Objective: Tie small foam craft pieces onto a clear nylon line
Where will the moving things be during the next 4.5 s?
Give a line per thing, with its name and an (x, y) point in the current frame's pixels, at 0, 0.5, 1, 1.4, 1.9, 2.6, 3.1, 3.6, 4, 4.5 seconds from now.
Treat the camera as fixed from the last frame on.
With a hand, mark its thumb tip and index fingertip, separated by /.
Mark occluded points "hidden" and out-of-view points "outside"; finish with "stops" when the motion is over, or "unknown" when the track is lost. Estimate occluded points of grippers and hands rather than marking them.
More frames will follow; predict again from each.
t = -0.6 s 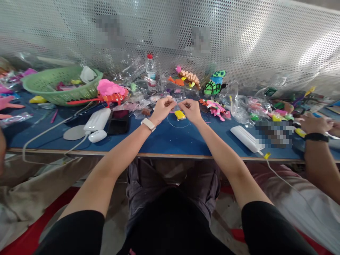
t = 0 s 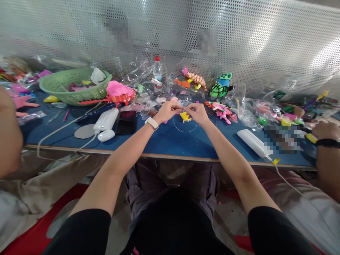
thin clear line loop: (185, 123) (183, 122) (182, 121) (183, 128) (183, 141) (189, 126) (189, 127) (190, 127) (189, 135) (190, 142)
yellow foam piece: (185, 116) (185, 116) (185, 116) (188, 116) (143, 94) (121, 102) (126, 101) (133, 106) (165, 107) (173, 117)
left hand: (182, 111)/(183, 111) (182, 111)/(181, 112) (183, 111)/(181, 113) (189, 122)/(186, 123) (192, 141)/(189, 141) (185, 117)/(185, 119) (186, 118)/(185, 119) (190, 117)/(186, 119) (186, 116)/(183, 117) (190, 130)/(190, 131)
right hand: (178, 107)/(186, 113) (176, 108)/(183, 113) (185, 99)/(186, 110) (183, 123)/(184, 115) (138, 98)/(147, 98) (120, 105)/(119, 110) (125, 107)/(124, 109) (132, 113)/(132, 113) (170, 111)/(170, 112) (185, 119)/(182, 122)

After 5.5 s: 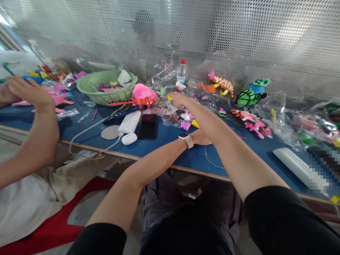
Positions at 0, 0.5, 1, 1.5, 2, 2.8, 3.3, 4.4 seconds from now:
thin clear line loop: (215, 156) (217, 153) (217, 152) (215, 127) (210, 129) (211, 129) (208, 132) (207, 131)
yellow foam piece: (170, 98) (180, 99) (202, 118) (209, 119) (219, 122) stops
left hand: (214, 140)/(220, 138) (216, 139)/(217, 141) (216, 139)/(217, 141) (208, 114)/(209, 116) (210, 114)/(207, 117) (210, 119)/(212, 113) (211, 111)/(203, 118) (206, 118)/(207, 113)
right hand: (173, 104)/(167, 96) (179, 104)/(176, 93) (194, 120)/(194, 116) (212, 108)/(212, 113) (207, 113)/(209, 119) (209, 109)/(212, 116) (206, 115)/(208, 119) (207, 116)/(206, 120)

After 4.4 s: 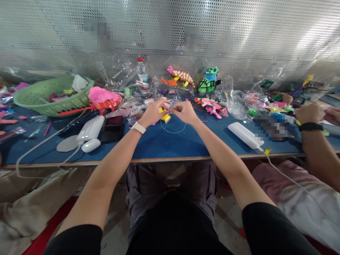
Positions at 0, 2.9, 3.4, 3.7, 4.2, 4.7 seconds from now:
left hand: (170, 112)/(170, 107) (169, 101)/(173, 101) (169, 106)/(174, 106) (169, 106)/(175, 106) (173, 108)/(171, 108) (170, 108)/(172, 107)
right hand: (170, 110)/(170, 114) (169, 100)/(173, 107) (170, 101)/(174, 108) (172, 106)/(174, 109) (172, 107)/(173, 110) (170, 102)/(174, 107)

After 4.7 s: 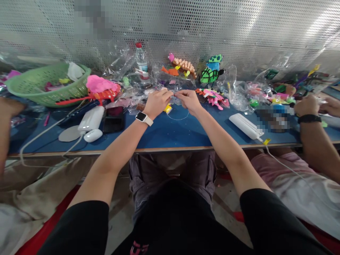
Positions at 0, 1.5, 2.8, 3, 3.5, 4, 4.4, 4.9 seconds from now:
thin clear line loop: (177, 111) (177, 111) (177, 111) (175, 110) (178, 110) (184, 113) stops
left hand: (170, 99)/(172, 97) (173, 96)/(174, 98) (172, 94)/(169, 100) (171, 95)/(169, 97) (172, 97)/(170, 100) (179, 104)/(173, 108) (179, 102)/(175, 106) (179, 104)/(176, 107)
right hand: (170, 92)/(174, 97) (172, 97)/(175, 100) (171, 96)/(173, 98) (169, 94)/(174, 97) (172, 97)/(174, 99) (174, 102)/(177, 103) (208, 83)/(205, 86) (217, 90)/(224, 91)

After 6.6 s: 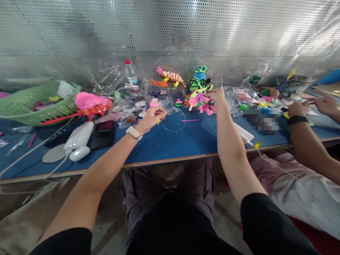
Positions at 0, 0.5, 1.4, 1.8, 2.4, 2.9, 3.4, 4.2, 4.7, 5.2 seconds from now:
green and pink foam cat face: (200, 97) (201, 97) (202, 86) (203, 90) (203, 88) (191, 85) (176, 81) (160, 90) (171, 86) (182, 84)
left hand: (168, 114)/(164, 116) (165, 113)/(163, 116) (202, 101)/(201, 92) (197, 97)/(199, 88) (195, 92)/(197, 89) unknown
right hand: (203, 97)/(205, 95) (205, 97)/(207, 95) (207, 81)/(204, 89) (200, 87)/(199, 86) (197, 89)/(202, 89) (202, 98)/(205, 94) unknown

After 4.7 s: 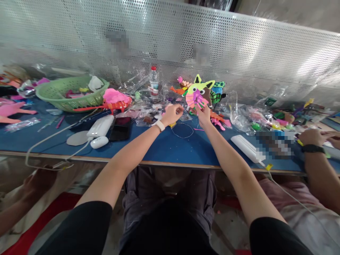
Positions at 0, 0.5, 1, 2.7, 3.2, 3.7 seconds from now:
green and pink foam cat face: (198, 95) (205, 95) (207, 95) (205, 95) (209, 98) (209, 95)
left hand: (182, 113)/(184, 113) (193, 135)/(196, 133) (193, 135)/(195, 134) unknown
right hand: (193, 105)/(197, 101) (199, 102)/(202, 103) (201, 102)/(204, 103) (200, 103)/(204, 102) (205, 102)/(208, 103) (203, 102)/(208, 102)

